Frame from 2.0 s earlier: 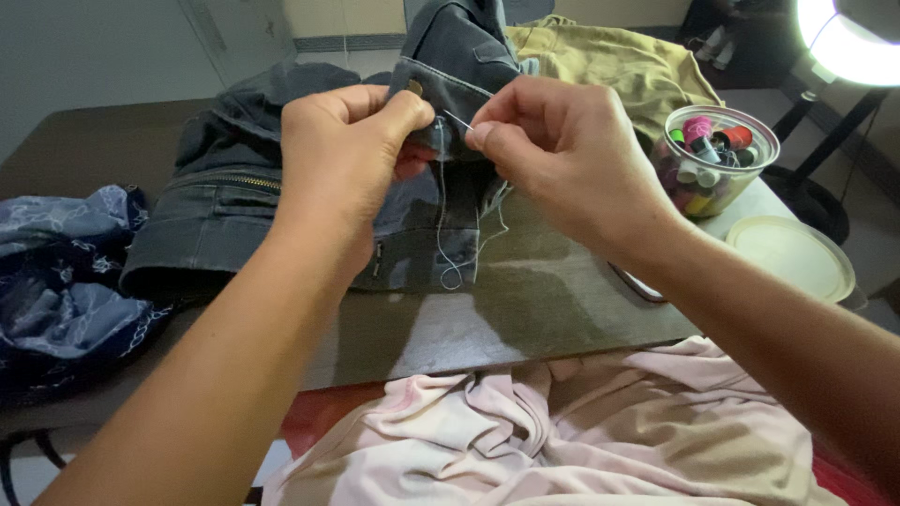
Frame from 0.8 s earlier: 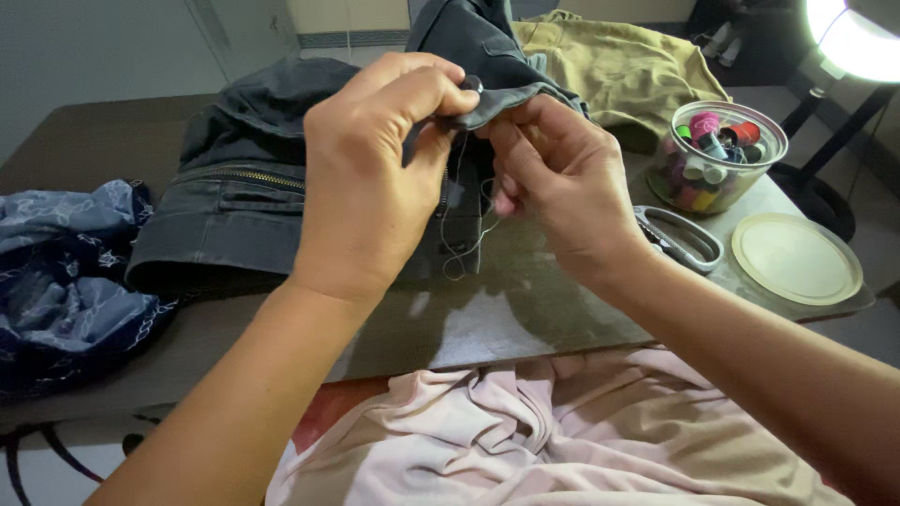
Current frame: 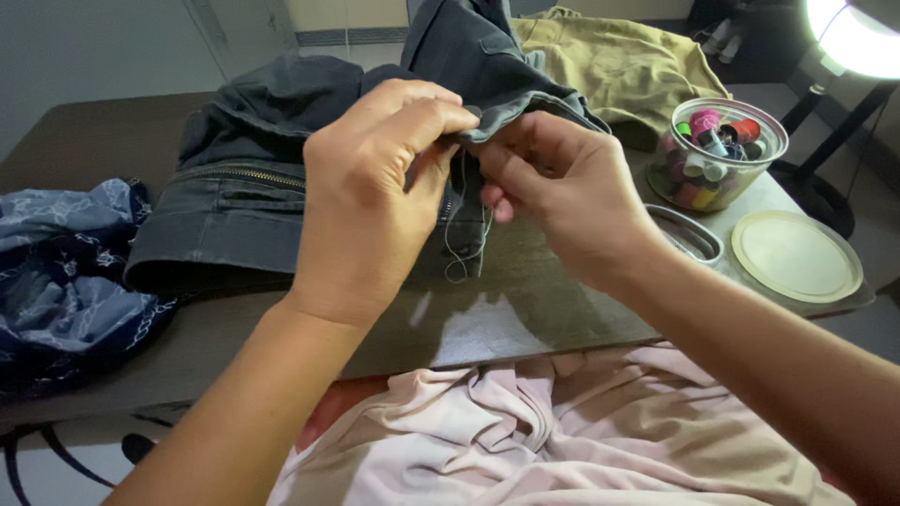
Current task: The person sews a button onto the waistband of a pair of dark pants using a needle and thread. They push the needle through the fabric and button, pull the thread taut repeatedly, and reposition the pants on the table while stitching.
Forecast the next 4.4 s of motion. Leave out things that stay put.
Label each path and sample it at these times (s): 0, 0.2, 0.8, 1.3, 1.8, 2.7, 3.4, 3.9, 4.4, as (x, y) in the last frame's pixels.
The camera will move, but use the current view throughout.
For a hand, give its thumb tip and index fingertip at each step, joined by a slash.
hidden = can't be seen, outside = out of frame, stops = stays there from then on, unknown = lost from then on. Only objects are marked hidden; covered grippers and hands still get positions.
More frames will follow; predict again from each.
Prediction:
dark round button: (471, 112) hidden hidden hidden hidden (466, 104) (448, 116) (437, 124) (439, 116)
left hand: (449, 141)/(453, 128) (443, 130)/(429, 106) (435, 118)/(444, 126) (434, 120)/(440, 131) (437, 130)/(442, 113) (445, 134)/(445, 123) (401, 103)/(433, 132) (441, 142)/(433, 101) (443, 128)/(439, 104)
right hand: (488, 155)/(475, 148) (485, 160)/(480, 157) (484, 150)/(480, 161) (489, 146)/(485, 156) (485, 147)/(478, 161) (500, 133)/(487, 123) (471, 152)/(462, 146) (478, 175)/(464, 157) (483, 165)/(466, 137)

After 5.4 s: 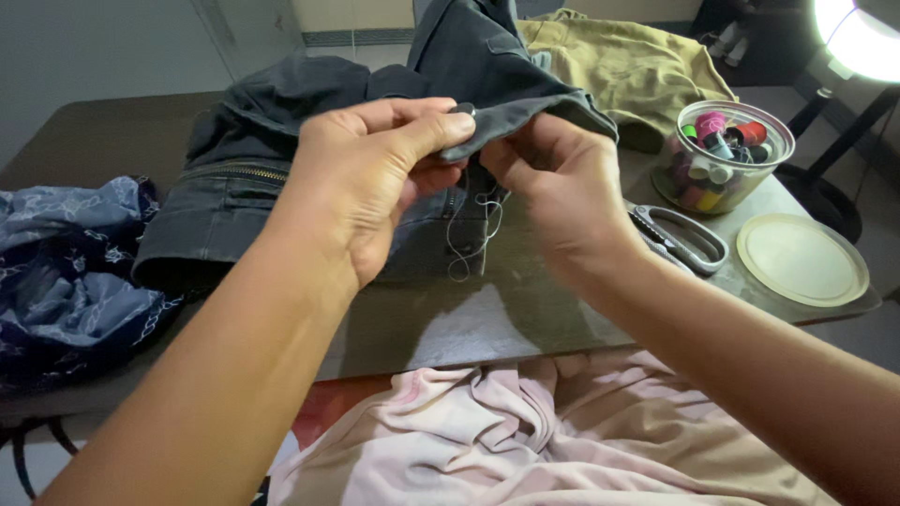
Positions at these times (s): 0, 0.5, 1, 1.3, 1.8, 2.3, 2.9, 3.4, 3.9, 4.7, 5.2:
sewing needle with white thread: hidden (461, 140) (461, 137) (461, 135) (461, 137) (446, 127) (436, 132) (436, 137) (445, 122) hidden hidden
dark round button: (463, 112) (443, 104) (439, 110) (436, 114) (433, 120) hidden hidden hidden hidden (447, 96) (466, 106)
left hand: (462, 123)/(457, 111) (421, 106)/(426, 119) (420, 103)/(428, 116) (422, 103)/(434, 117) (441, 138)/(436, 113) (415, 106)/(426, 122) (407, 113)/(403, 117) (415, 137)/(405, 125) (439, 120)/(424, 106) (453, 112)/(446, 91) (466, 122)/(461, 102)
right hand: (493, 154)/(483, 139) (482, 158)/(470, 147) (470, 146)/(459, 143) (472, 142)/(460, 145) (467, 144)/(458, 142) (457, 134)/(452, 134) (454, 145)/(448, 146) (446, 147)/(444, 154) (453, 129)/(448, 132) (476, 130)/(465, 105) (502, 125)/(494, 116)

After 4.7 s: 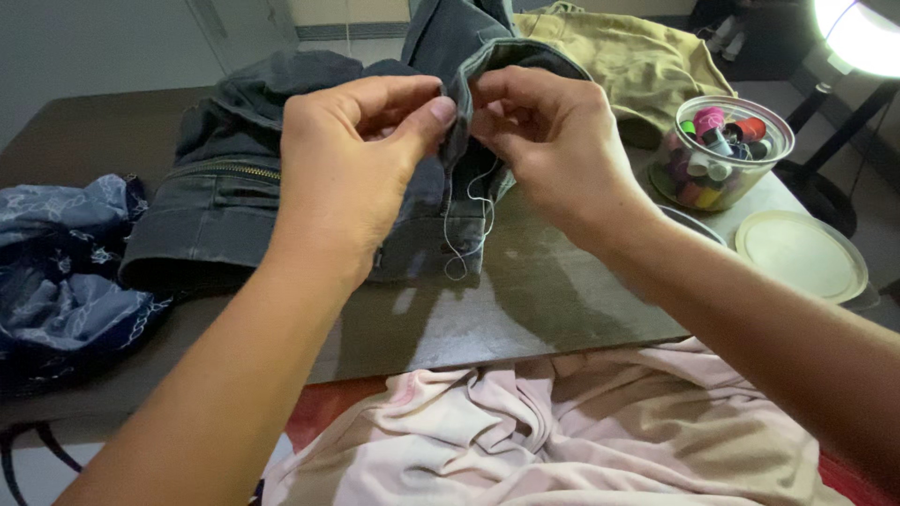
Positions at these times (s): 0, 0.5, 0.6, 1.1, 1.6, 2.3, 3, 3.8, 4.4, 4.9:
sewing needle with white thread: hidden hidden hidden hidden hidden hidden (452, 128) (479, 42) (451, 97) (463, 95)
dark round button: (443, 91) (462, 102) (463, 91) (468, 101) hidden hidden hidden hidden hidden hidden
left hand: (449, 108)/(442, 86) (462, 118)/(457, 97) (467, 111)/(462, 86) (472, 121)/(463, 95) (471, 118)/(455, 103) (481, 135)/(474, 98) (460, 171)/(439, 102) (419, 128)/(415, 100) (415, 138)/(433, 107) (417, 149)/(435, 117)
right hand: (473, 126)/(461, 101) (498, 121)/(490, 111) (490, 129)/(481, 103) (498, 139)/(483, 111) (507, 142)/(497, 119) (490, 145)/(479, 124) (468, 131)/(466, 115) (480, 17)/(479, 5) (452, 67)/(450, 93) (449, 111)/(458, 125)

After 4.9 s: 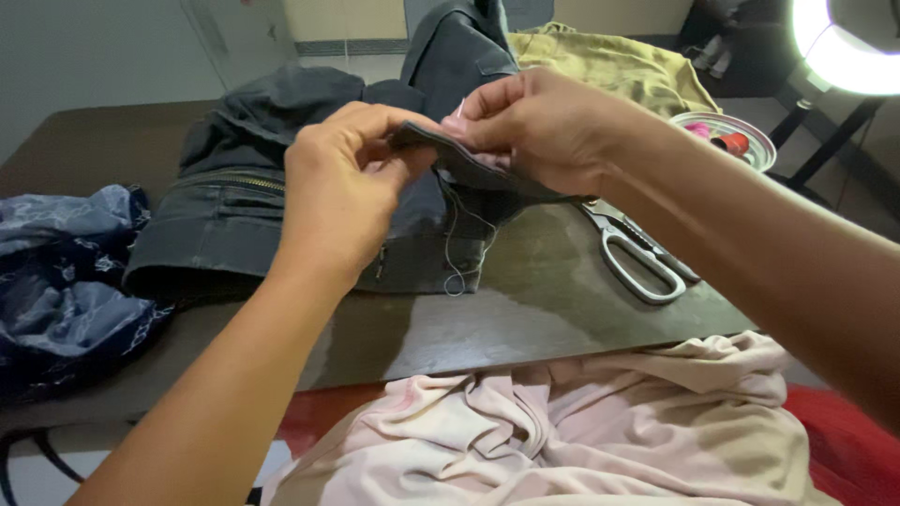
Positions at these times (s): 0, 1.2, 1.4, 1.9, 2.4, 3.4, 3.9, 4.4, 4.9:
sewing needle with white thread: (460, 110) (491, 70) (435, 175) (436, 192) (422, 155) (415, 107) (413, 150) (416, 161) (413, 87)
dark round button: hidden hidden hidden hidden (422, 166) (391, 196) (398, 178) (395, 193) (400, 176)
left hand: (415, 162)/(432, 130) (392, 215)/(403, 193) (391, 205)/(404, 185) (395, 200)/(412, 188) (406, 167)/(404, 159) (383, 201)/(388, 184) (384, 179)/(391, 164) (388, 201)/(386, 173) (383, 175)/(384, 158)
right hand: (447, 125)/(454, 138) (502, 45)/(497, 43) (443, 182)/(447, 178) (446, 200)/(452, 200) (426, 137)/(421, 147) (412, 106)/(417, 114) (408, 162)/(426, 154) (410, 175)/(429, 172) (424, 97)/(434, 100)

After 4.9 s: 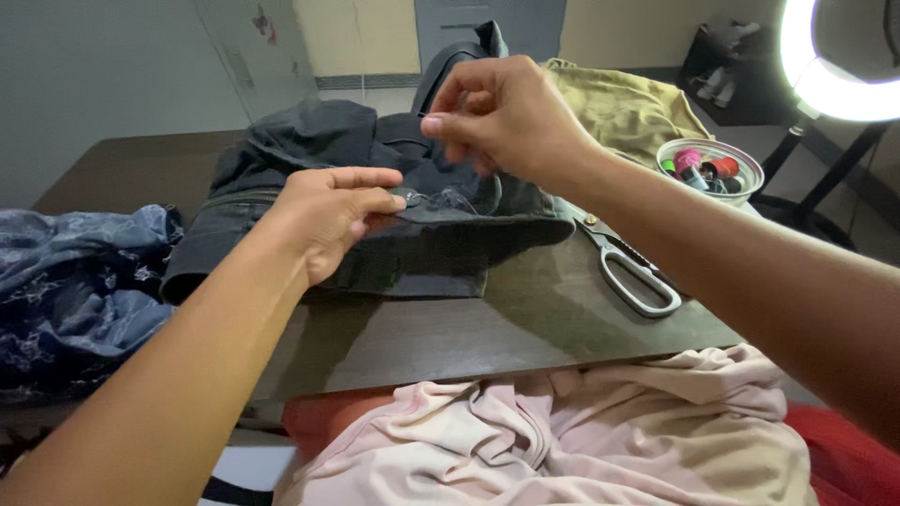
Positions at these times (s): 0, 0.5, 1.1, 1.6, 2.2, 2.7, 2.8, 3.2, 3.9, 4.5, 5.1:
sewing needle with white thread: (425, 117) (426, 192) (419, 199) (413, 197) (440, 205) (440, 208) (440, 209) (427, 218) (430, 239) (438, 221) (399, 192)
left hand: (395, 198)/(397, 182) (401, 204)/(402, 173) (395, 199)/(402, 183) (384, 192)/(410, 182) (422, 188)/(426, 188) (426, 191)/(428, 197) (420, 194)/(420, 197) (416, 209)/(420, 209) (429, 200)/(425, 199) (410, 171)/(406, 162) (412, 141)/(414, 140)
right hand: (435, 126)/(445, 129) (443, 188)/(430, 184) (435, 195)/(423, 196) (435, 209)/(412, 197) (464, 198)/(453, 197) (452, 179)/(433, 171) (456, 158)/(445, 149) (439, 227)/(431, 213) (436, 240)/(437, 251) (438, 225)/(445, 228) (413, 199)/(419, 193)

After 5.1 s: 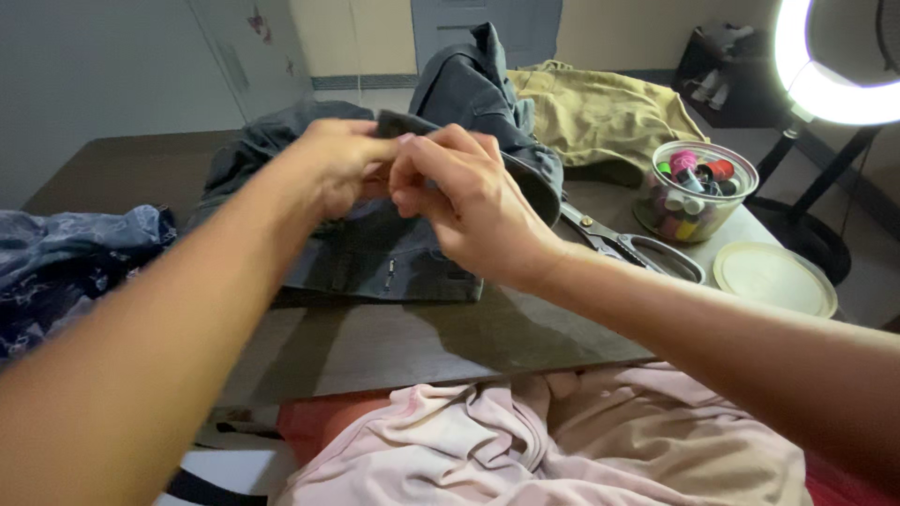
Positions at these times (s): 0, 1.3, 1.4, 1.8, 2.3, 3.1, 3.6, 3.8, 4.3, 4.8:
sewing needle with white thread: (395, 194) (415, 148) (425, 140) (430, 133) (431, 149) stops
left hand: (408, 142)/(411, 141) (406, 136)/(401, 145) (408, 136)/(403, 149) (400, 137)/(400, 140) (402, 134)/(401, 136) (404, 110)/(400, 117) (410, 116)/(405, 123) (410, 116)/(405, 123) (408, 114)/(405, 122) (410, 123)/(408, 132)
right hand: (409, 200)/(415, 195) (408, 147)/(412, 133) (428, 142)/(434, 130) (445, 153)/(445, 150) (447, 158)/(447, 162) (439, 151)/(444, 149) (450, 155)/(452, 147) (448, 152)/(450, 152) (444, 150)/(446, 149) (449, 148)/(451, 142)

